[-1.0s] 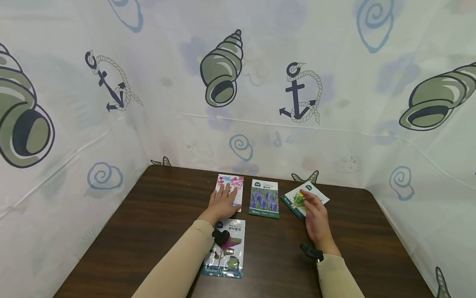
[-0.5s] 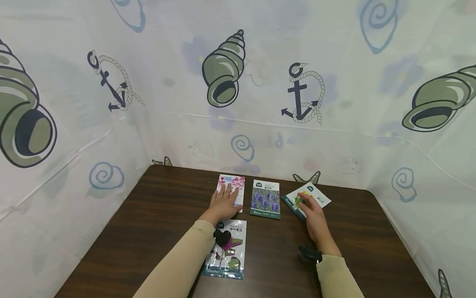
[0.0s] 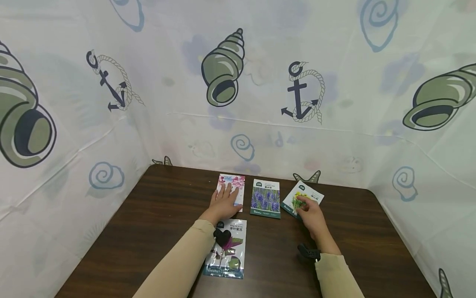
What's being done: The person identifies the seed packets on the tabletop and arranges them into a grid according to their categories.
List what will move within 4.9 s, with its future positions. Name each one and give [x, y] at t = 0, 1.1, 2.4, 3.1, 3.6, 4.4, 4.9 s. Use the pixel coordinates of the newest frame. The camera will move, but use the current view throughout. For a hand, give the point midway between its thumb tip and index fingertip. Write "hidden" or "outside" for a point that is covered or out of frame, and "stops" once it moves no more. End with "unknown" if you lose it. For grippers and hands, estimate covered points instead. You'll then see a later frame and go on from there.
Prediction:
white seed packet with yellow flowers: [303, 199] [300, 207] [301, 211] [300, 214] [301, 216] [301, 221] [302, 227]
right hand: [290, 202] [290, 207] [290, 208] [289, 212] [290, 215] [291, 219] [291, 225]

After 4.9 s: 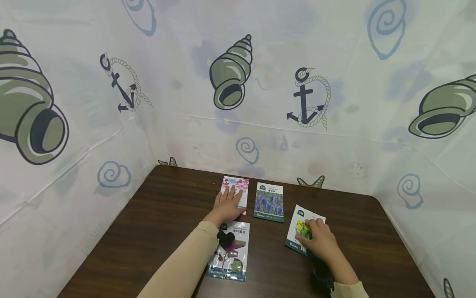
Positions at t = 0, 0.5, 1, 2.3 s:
white seed packet with yellow flowers: [305, 231] [303, 240] [299, 247] [274, 257]
right hand: [294, 228] [292, 237] [287, 243] [264, 254]

